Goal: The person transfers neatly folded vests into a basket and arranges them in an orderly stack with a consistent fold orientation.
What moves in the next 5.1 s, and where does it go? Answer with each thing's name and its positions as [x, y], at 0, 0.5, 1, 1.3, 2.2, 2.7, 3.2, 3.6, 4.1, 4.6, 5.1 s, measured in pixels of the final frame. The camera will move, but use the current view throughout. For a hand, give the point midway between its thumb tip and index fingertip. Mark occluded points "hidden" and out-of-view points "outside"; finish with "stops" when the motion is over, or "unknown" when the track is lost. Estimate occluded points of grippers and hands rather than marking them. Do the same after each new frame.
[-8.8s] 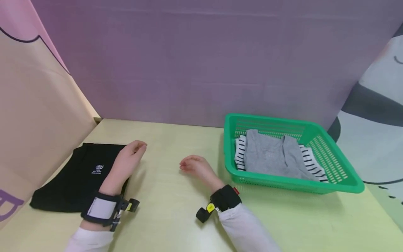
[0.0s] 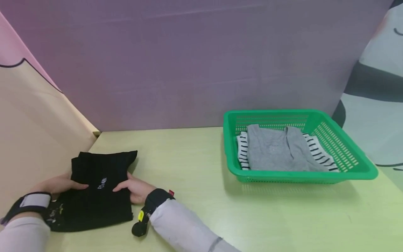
folded black vest with white logo: [98, 191] [99, 192] [98, 190] [99, 190] [101, 180] [100, 175] [102, 169] [112, 164] [129, 159] [145, 155] [167, 152]
left hand: [88, 177] [91, 181] [87, 176] [88, 178] [89, 169] [88, 165] [90, 159] [101, 154] [114, 147] [129, 146] [148, 144]
right hand: [117, 178] [121, 180] [121, 179] [122, 178] [129, 171] [127, 160] [129, 150] [138, 144] [156, 139] [172, 135] [193, 132]

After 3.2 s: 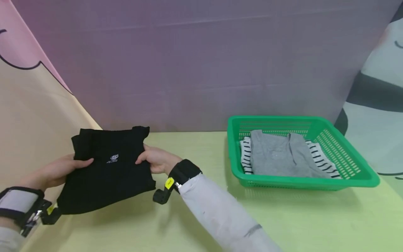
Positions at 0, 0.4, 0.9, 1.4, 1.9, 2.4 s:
folded black vest with white logo: [109, 169] [119, 164] [136, 160] [151, 157] [173, 154] [188, 154]
left hand: [97, 159] [108, 155] [122, 148] [136, 147] [154, 146] [169, 146]
right hand: [136, 151] [145, 145] [163, 141] [178, 137] [199, 135] [213, 137]

